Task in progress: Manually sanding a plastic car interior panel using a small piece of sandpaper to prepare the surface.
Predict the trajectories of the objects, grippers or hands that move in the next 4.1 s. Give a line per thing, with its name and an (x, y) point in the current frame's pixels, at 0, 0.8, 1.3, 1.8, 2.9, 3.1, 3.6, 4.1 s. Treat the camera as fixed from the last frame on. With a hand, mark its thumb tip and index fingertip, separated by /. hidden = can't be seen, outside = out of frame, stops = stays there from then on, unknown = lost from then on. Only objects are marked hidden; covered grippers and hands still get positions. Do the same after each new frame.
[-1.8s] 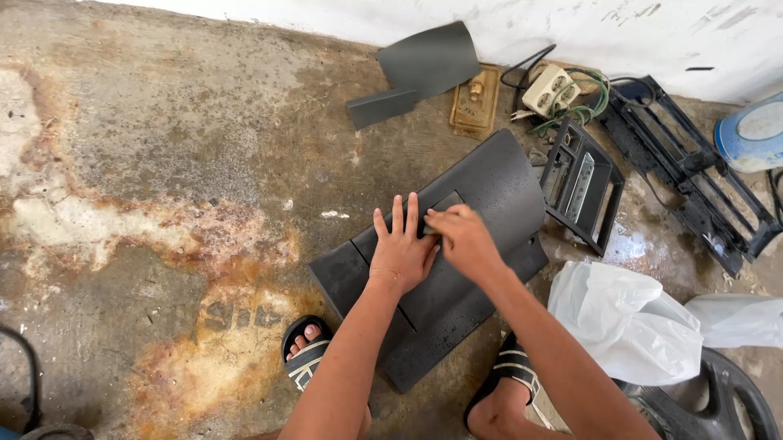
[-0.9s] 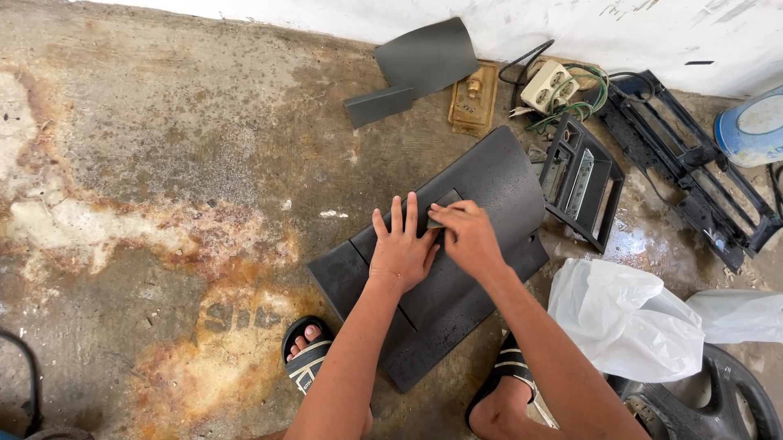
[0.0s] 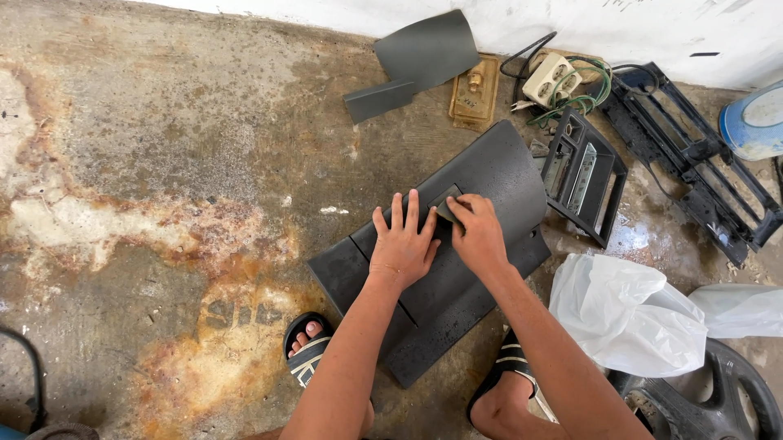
small folded piece of sandpaper: (448, 211) (449, 214) (455, 210) (455, 210) (476, 200) (489, 203) (462, 219) (455, 228)
right hand: (459, 219)/(447, 200) (457, 220)/(442, 203) (452, 213)/(452, 212) (448, 215)/(451, 214) (469, 201)/(469, 200) (486, 207)/(485, 197) (471, 228)/(458, 200) (443, 201)/(446, 213)

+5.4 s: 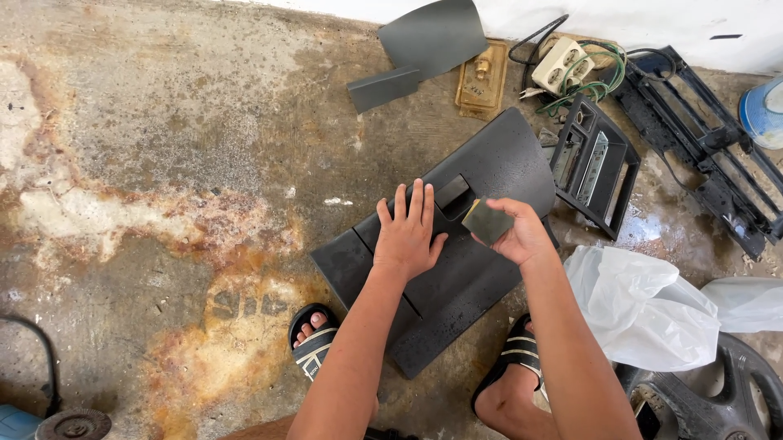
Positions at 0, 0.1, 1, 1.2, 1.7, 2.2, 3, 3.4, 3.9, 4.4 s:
small folded piece of sandpaper: (487, 221) (489, 215) (445, 208) (441, 209) (444, 204) (452, 198) (459, 195) (457, 195) (447, 197) (447, 199)
left hand: (445, 232)/(429, 187) (445, 233)/(426, 187) (430, 249)/(414, 191) stops
right hand: (491, 198)/(484, 203) (492, 204)/(491, 192) (450, 211)/(439, 199) (446, 212)/(436, 200) (447, 211)/(440, 198) (464, 214)/(451, 191) (466, 211)/(459, 189) (466, 205)/(458, 186) (457, 211)/(447, 190) (455, 210)/(445, 196)

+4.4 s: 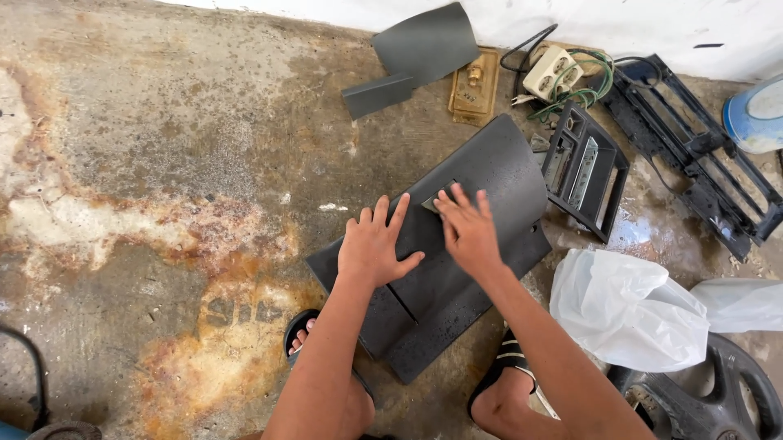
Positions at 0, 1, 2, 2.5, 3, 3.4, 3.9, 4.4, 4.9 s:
small folded piece of sandpaper: (436, 204) (449, 203) (433, 206) (451, 196) (471, 210) (462, 202) (460, 200) (467, 197) (452, 201)
right hand: (443, 215)/(433, 202) (456, 218)/(450, 201) (445, 217)/(433, 202) (460, 208)/(455, 192) (480, 206)/(475, 197) (449, 202)/(472, 196) (439, 200)/(470, 209) (447, 195)/(474, 208) (431, 204)/(462, 217)

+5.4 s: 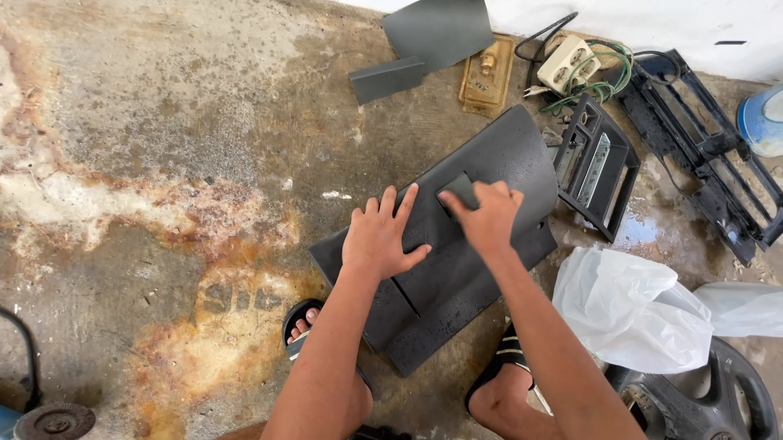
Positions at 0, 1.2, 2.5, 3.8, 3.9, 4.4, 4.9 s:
dark gray plastic glove box panel: (443, 235) (446, 235) (449, 247) (466, 271) stops
small folded piece of sandpaper: (459, 193) (469, 189) (541, 186) (450, 239) (462, 226) stops
left hand: (425, 247)/(410, 187) (428, 246)/(413, 187) (428, 258)/(407, 197) (426, 216)/(422, 208) (424, 219)/(422, 212) (434, 220)/(421, 217) (437, 218)/(421, 215)
right hand: (440, 192)/(471, 206) (457, 184)/(473, 194) (541, 179)/(531, 194) (448, 260)/(452, 235) (463, 245)/(466, 224) stops

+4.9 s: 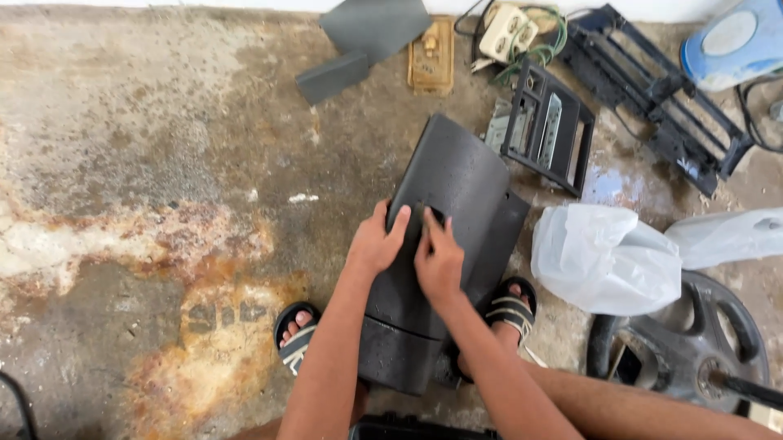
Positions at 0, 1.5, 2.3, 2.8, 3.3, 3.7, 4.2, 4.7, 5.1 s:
small folded piece of sandpaper: (426, 214) (417, 221) (418, 217) (420, 211) (415, 218) (418, 211) (411, 217) (406, 239) (419, 223)
right hand: (430, 233)/(426, 210) (427, 241)/(418, 222) (426, 237)/(418, 217) (427, 224)/(423, 211) (427, 239)/(420, 221) (427, 228)/(420, 211) (424, 236)/(417, 219) (415, 247)/(406, 232) (428, 232)/(422, 227)

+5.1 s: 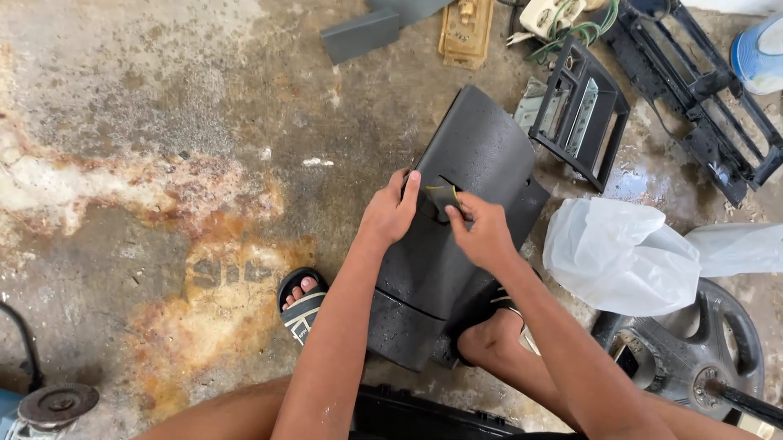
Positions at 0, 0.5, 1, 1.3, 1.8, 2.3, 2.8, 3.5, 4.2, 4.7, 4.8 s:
small folded piece of sandpaper: (442, 199) (442, 203) (484, 173) (461, 205) (459, 208) (456, 217) (464, 213) (461, 211) (458, 219) (471, 196) (463, 217)
left hand: (414, 172)/(405, 174) (412, 172)/(401, 172) (411, 170)/(401, 172) (411, 170)/(401, 171) (410, 170)/(401, 171) (411, 169)/(403, 171) (415, 171)/(405, 173) (416, 172)/(406, 173) (418, 168)/(410, 169) (421, 171)/(411, 171) (429, 171)/(418, 169)
right hand: (451, 210)/(444, 204) (455, 210)/(447, 206) (492, 181)/(492, 170) (482, 219)/(464, 205) (477, 218)/(455, 202) (457, 202)/(454, 203) (475, 226)/(454, 207) (462, 220)/(456, 200) (454, 221)/(453, 221) (462, 210)/(468, 207) (461, 222)/(467, 226)

